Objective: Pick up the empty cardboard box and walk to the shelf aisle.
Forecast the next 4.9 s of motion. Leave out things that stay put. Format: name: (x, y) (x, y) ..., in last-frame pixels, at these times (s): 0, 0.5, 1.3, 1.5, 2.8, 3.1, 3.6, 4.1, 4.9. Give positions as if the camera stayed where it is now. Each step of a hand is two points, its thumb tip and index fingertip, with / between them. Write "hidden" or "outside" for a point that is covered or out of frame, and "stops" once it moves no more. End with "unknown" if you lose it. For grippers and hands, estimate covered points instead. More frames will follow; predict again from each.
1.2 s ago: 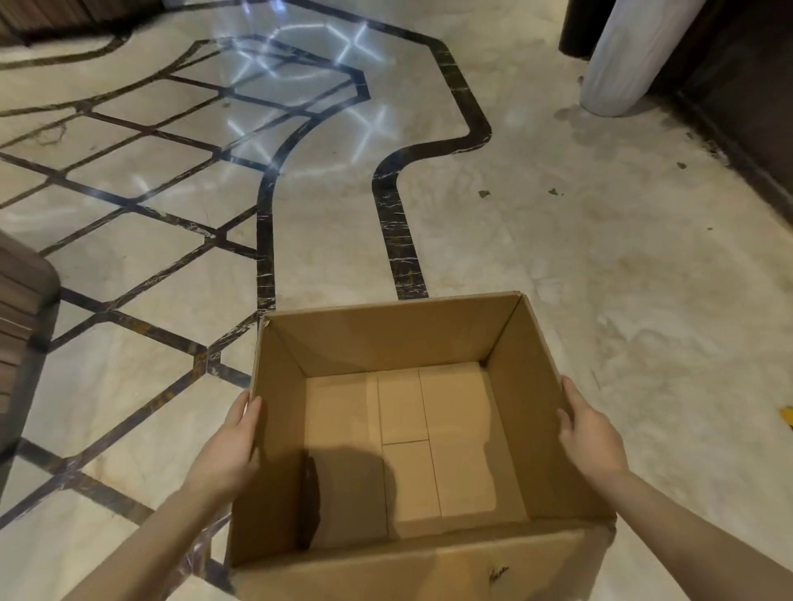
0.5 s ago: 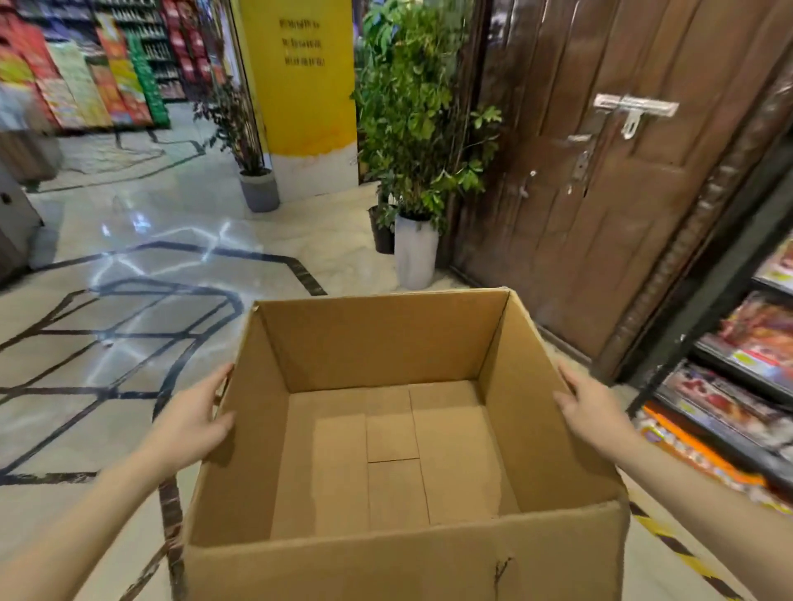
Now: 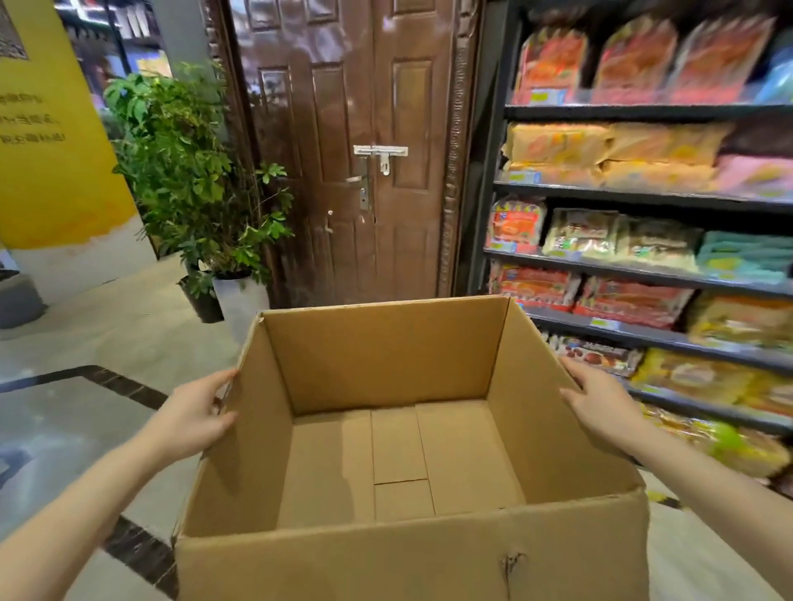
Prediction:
open empty cardboard box: (403, 452) (706, 508) outside outside hidden hidden hidden hidden hidden
left hand: (237, 411)/(241, 364) (518, 370)/(539, 340) outside outside outside outside outside unknown
right hand: (560, 388)/(546, 355) outside unknown

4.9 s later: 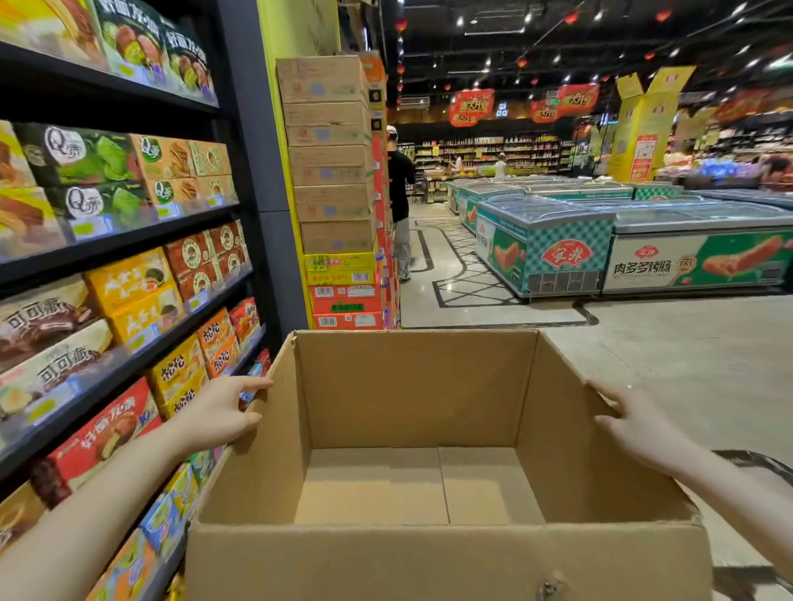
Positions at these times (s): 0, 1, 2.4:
open empty cardboard box: (430, 467) (410, 391) (413, 397)
left hand: (259, 417)/(274, 380) (308, 377)/(316, 357) (318, 400)/(317, 376)
right hand: (601, 419)/(585, 382) (515, 380)/(514, 357) (518, 412)/(516, 368)

